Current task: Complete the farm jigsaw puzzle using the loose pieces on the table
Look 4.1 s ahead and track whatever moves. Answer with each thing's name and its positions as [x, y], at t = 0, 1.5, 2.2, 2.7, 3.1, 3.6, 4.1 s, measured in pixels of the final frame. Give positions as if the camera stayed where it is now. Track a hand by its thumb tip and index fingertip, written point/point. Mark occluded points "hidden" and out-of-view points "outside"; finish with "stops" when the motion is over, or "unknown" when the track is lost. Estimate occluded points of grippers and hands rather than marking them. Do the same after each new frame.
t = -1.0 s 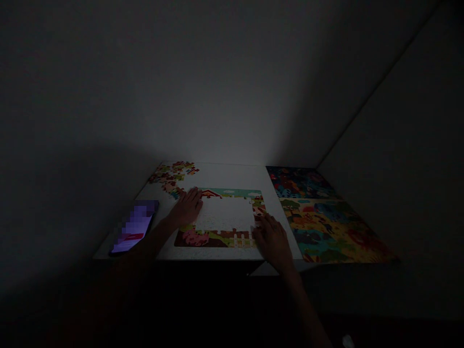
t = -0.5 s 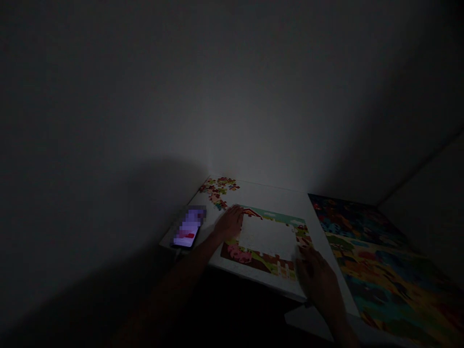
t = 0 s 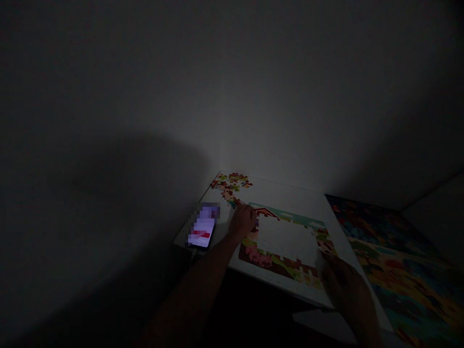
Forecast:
blue and green tractor puzzle piece: [235, 203] hidden hidden [240, 209] [257, 224] [287, 251] [284, 243]
left hand: [254, 211]/[254, 214] [240, 210]/[239, 204] [240, 209]/[237, 202] [242, 210]/[236, 202] unknown
right hand: [325, 269]/[322, 256] [327, 264]/[325, 255] [329, 266]/[325, 253] stops

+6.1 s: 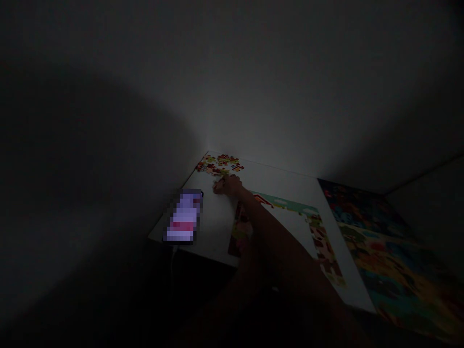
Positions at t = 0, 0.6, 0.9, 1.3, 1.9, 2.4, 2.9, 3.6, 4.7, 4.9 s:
pale pink cow puzzle piece: [219, 186] [281, 219] [282, 220] [284, 221] [321, 214] [318, 242] [314, 245] [304, 239] [311, 225] [312, 218]
right hand: [215, 191]/[222, 180] [281, 221]/[279, 210] [281, 222]/[278, 209] [291, 208]/[279, 213] [322, 213]/[317, 202] [319, 236]/[311, 229] [316, 241]/[310, 236] [306, 233]/[300, 228] [320, 221]/[313, 216] [319, 215]/[312, 210]

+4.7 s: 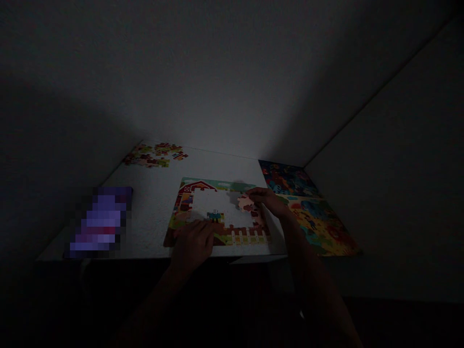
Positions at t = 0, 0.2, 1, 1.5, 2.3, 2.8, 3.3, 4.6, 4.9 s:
pale pink cow puzzle piece: [245, 202] [246, 196] [239, 198] [240, 190] [242, 192] [244, 194] [247, 218] [244, 219] [243, 219]
right hand: [251, 197]/[248, 194] [251, 192]/[247, 189] [245, 194]/[244, 192] [248, 195]/[251, 191] [249, 197]/[247, 185] [249, 197]/[248, 188] [250, 219]/[252, 216] [243, 234]/[245, 219] [241, 232]/[241, 220]

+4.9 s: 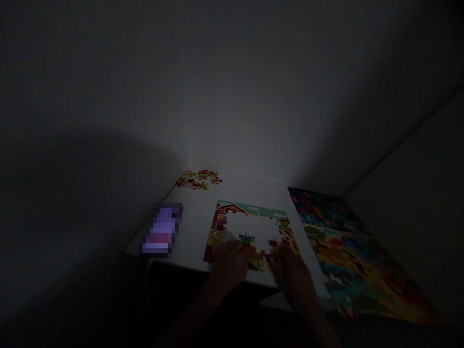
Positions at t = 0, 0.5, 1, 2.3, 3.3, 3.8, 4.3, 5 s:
red, orange and blue striped puzzle piece: [216, 181] [220, 183] hidden [250, 195] stops
brown-spotted cow puzzle piece: hidden hidden hidden [196, 187] [196, 187] [198, 188] [233, 211] [266, 236]
left hand: [243, 256]/[249, 256] [251, 259]/[250, 255] [248, 258]/[253, 255] [220, 246]/[224, 251] [221, 246]/[224, 251] [223, 249]/[226, 247] [221, 246]/[224, 252] [222, 245]/[227, 249]
right hand: [273, 260]/[273, 247] [218, 185]/[222, 183] unknown

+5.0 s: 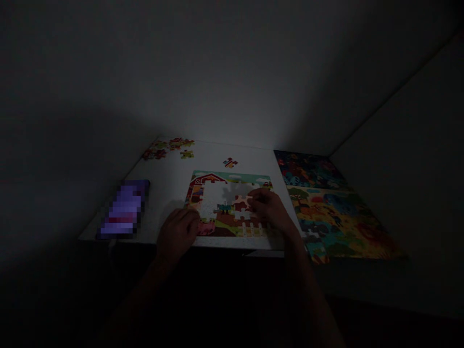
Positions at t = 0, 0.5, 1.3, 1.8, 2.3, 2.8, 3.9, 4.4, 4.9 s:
brown-spotted cow puzzle piece: [242, 204] [242, 211] [261, 192] [259, 200] [243, 210] [241, 213] [256, 198] stops
right hand: [248, 200]/[248, 197] [248, 209]/[247, 205] [263, 196]/[268, 197] [262, 196]/[268, 196] [248, 210]/[250, 204] [245, 211]/[245, 206] [261, 193]/[259, 192] [257, 196]/[255, 195] [258, 195]/[255, 196]

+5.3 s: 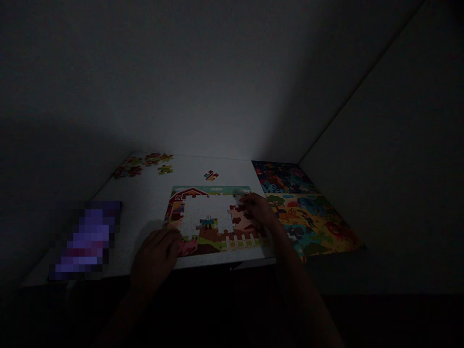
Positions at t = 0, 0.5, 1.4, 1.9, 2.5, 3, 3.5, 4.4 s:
brown-spotted cow puzzle piece: [239, 212] [234, 213] hidden hidden [222, 210] stops
red and green puzzle piece: hidden hidden [154, 163] [150, 184] [154, 186] stops
dark red patterned puzzle piece: [121, 173] [121, 173] [121, 173] [121, 173] [124, 175] [178, 161] [180, 165] [185, 171]
left hand: [175, 239]/[181, 239] [173, 239]/[181, 241] [186, 248]/[190, 248] [189, 246]/[190, 242] [187, 248]/[186, 236] [185, 243]/[184, 244] [179, 241]/[181, 243] [180, 244]/[182, 244]
right hand: [245, 202]/[242, 202] [240, 211]/[237, 211] [147, 165]/[148, 159] [150, 189]/[145, 187] [118, 181]/[124, 175] [168, 170]/[174, 164] [165, 167]/[171, 164] [141, 173]/[151, 165]

